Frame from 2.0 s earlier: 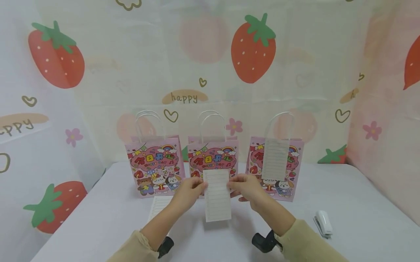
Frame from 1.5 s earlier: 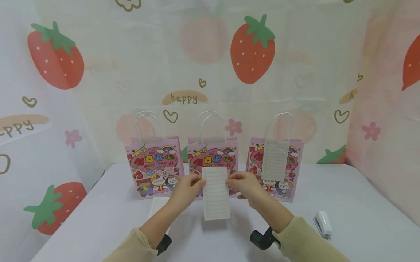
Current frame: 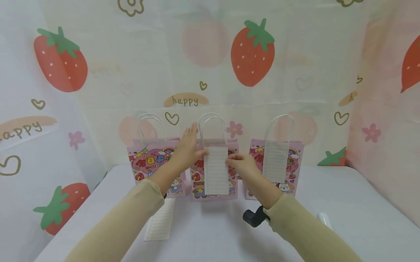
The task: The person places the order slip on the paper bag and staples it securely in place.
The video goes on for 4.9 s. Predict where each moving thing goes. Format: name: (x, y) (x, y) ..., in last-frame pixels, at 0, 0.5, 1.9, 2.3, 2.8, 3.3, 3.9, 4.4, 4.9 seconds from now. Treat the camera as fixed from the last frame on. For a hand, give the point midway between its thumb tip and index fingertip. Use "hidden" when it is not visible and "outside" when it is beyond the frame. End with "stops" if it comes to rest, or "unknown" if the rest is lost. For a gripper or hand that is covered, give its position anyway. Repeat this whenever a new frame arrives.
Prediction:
left hand: (201, 137) (202, 135) (205, 146) stops
right hand: (222, 158) (222, 154) (223, 140) (244, 143) (276, 151) (298, 162) (314, 179) (316, 195) (315, 215)

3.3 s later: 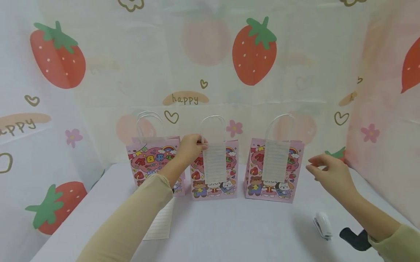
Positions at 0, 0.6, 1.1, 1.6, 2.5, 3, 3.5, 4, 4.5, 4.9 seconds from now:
small white stapler: (323, 225) (323, 225) (323, 225) (325, 224) (323, 223) (318, 211) (312, 198) (301, 185) (296, 178) (288, 170)
right hand: (298, 162) (314, 179) (316, 194) (314, 215) (308, 218) (301, 206) (295, 194) (286, 183) (281, 175) (274, 164)

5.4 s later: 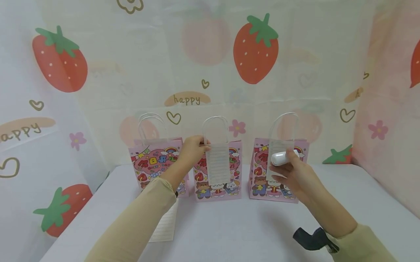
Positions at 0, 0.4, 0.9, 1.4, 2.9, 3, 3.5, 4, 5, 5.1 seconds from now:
small white stapler: (283, 158) (269, 157) (243, 148) (226, 138) (216, 140) (215, 140) (215, 140) (238, 131) (280, 146) (285, 148)
left hand: (208, 146) (208, 146) (208, 145) (208, 146) (207, 145) (207, 146) (207, 147) (207, 145) (190, 144) (189, 146)
right hand: (274, 149) (262, 147) (235, 146) (218, 139) (209, 146) (209, 146) (209, 145) (228, 133) (267, 143) (271, 145)

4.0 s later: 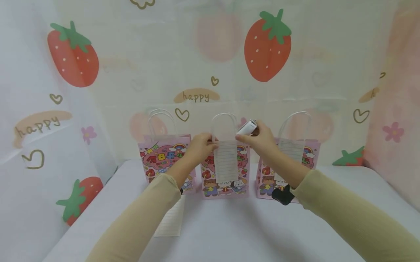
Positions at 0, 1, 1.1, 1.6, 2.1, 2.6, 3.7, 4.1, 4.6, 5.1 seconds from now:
small white stapler: (247, 130) (291, 146) (296, 148) (320, 155) (337, 165) (350, 181) (349, 193) (349, 200) (347, 210) (344, 219)
left hand: (215, 143) (198, 142) (197, 143) (192, 148) (184, 156) (177, 161) (174, 172) (175, 175) (173, 180) (173, 184)
right hand: (237, 131) (276, 143) (280, 144) (302, 150) (320, 159) (325, 172) (332, 185) (335, 189) (334, 197) (330, 206)

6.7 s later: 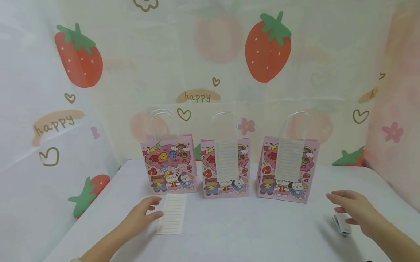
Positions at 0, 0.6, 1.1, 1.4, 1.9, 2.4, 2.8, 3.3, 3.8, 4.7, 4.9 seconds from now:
white lined order slip: (173, 213) (173, 213) (173, 213) (173, 213) (173, 213) (173, 213) (172, 213) (172, 214) (173, 213) (172, 202) (173, 197)
left hand: (164, 201) (161, 201) (163, 202) (163, 202) (164, 204) (167, 204) (167, 203) (167, 204) (167, 201) (164, 189) (163, 187)
right hand: (319, 189) (273, 192) (243, 197) (228, 197) (207, 201) (188, 204) (184, 202) (182, 205) (182, 206) (181, 188) (182, 183)

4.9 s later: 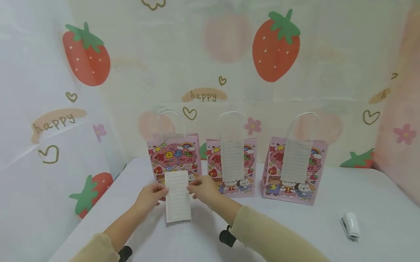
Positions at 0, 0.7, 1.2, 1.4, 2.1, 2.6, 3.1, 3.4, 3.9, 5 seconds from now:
white lined order slip: (178, 196) (177, 182) (176, 168) (176, 166) (176, 158) stops
left hand: (168, 186) (162, 165) (158, 140) (162, 138) (167, 141) (166, 142) (166, 144) (167, 144) stops
right hand: (187, 182) (187, 167) (184, 157) (184, 154) (186, 135) (182, 136) (182, 139) (183, 139) (184, 136) (256, 124)

